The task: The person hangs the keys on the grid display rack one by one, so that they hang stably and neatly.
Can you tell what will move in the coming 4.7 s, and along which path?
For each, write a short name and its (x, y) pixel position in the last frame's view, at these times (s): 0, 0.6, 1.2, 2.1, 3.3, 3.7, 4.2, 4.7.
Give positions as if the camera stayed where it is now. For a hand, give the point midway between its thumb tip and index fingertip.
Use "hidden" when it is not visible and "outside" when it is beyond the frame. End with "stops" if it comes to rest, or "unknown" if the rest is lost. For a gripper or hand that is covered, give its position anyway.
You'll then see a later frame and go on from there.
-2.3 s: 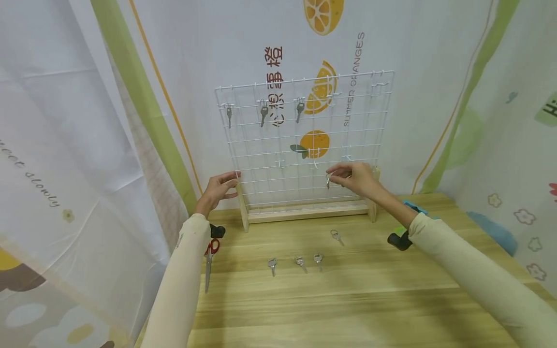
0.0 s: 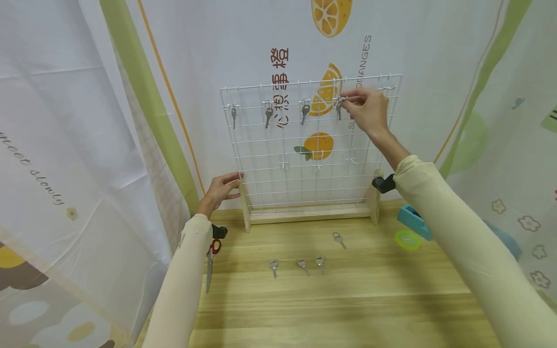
right hand: (344, 96) (343, 97) (349, 117) (342, 174) (342, 218) (340, 226) (338, 235) (338, 235)

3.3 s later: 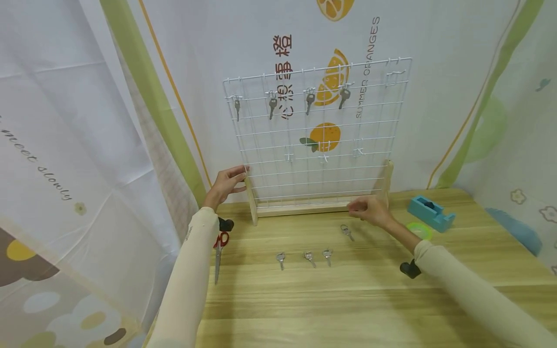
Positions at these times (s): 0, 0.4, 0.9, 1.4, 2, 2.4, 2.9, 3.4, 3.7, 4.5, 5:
silver key with ring: (347, 232) (347, 232) (347, 231) (348, 231) (349, 232) (348, 234) (349, 234) (355, 227) (363, 217) (381, 163) (398, 127)
right hand: (350, 212) (348, 220) (346, 230) (346, 229) (348, 230) (348, 231) (350, 231) (356, 221) (363, 209) (384, 148) (401, 111)

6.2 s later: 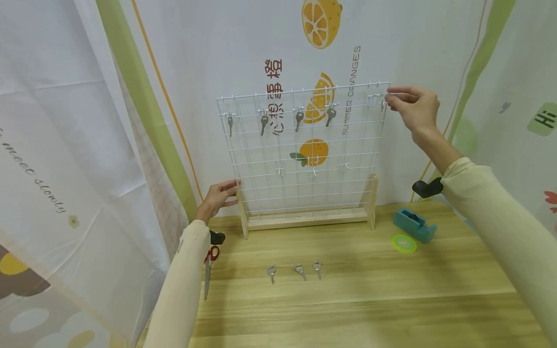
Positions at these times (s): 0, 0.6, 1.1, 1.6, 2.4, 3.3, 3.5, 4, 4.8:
silver key with ring: (384, 112) (376, 108) stops
right hand: (386, 92) (381, 99) (376, 118) (359, 145) (338, 181) (298, 223) (290, 232) (279, 253) (275, 265)

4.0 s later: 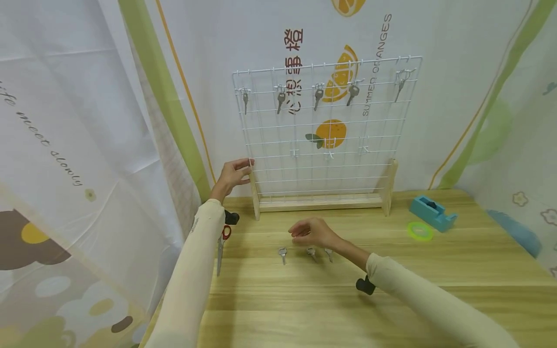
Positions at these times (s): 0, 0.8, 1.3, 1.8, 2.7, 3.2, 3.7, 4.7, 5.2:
silver key with ring: (283, 254) (283, 255) (283, 257) (282, 256) (291, 223) (291, 196) (293, 172) (294, 164) (293, 164)
right hand: (292, 238) (287, 249) (286, 251) (285, 249) (291, 218) (293, 187) (294, 162) (296, 155) (298, 161)

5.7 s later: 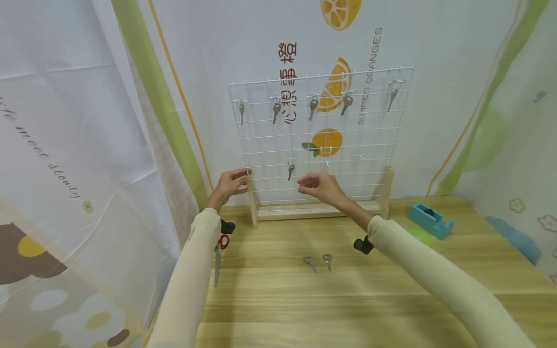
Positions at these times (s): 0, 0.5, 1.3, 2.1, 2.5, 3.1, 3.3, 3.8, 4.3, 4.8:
silver key with ring: (311, 262) (311, 262) (311, 262) (311, 262) (309, 261) (310, 264) (309, 265) (312, 261) (316, 240) (326, 208)
right hand: (299, 188) (303, 209) (311, 240) (306, 258) (306, 261) (306, 260) (306, 260) (309, 252) (316, 232) (328, 201)

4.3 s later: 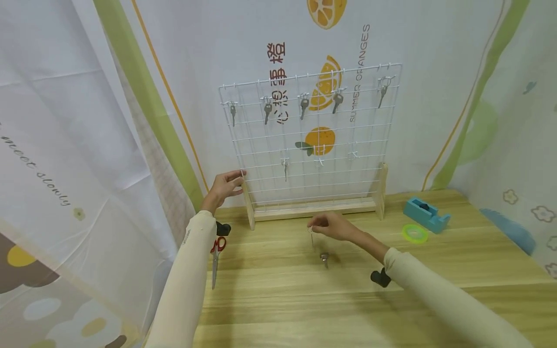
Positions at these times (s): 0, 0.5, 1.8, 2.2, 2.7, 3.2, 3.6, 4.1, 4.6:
silver key with ring: (312, 239) (320, 207) (322, 175) (320, 173) stops
right hand: (311, 230) (322, 200) (324, 165) (322, 163) (324, 163) (328, 178) (328, 195) (330, 218) (330, 234)

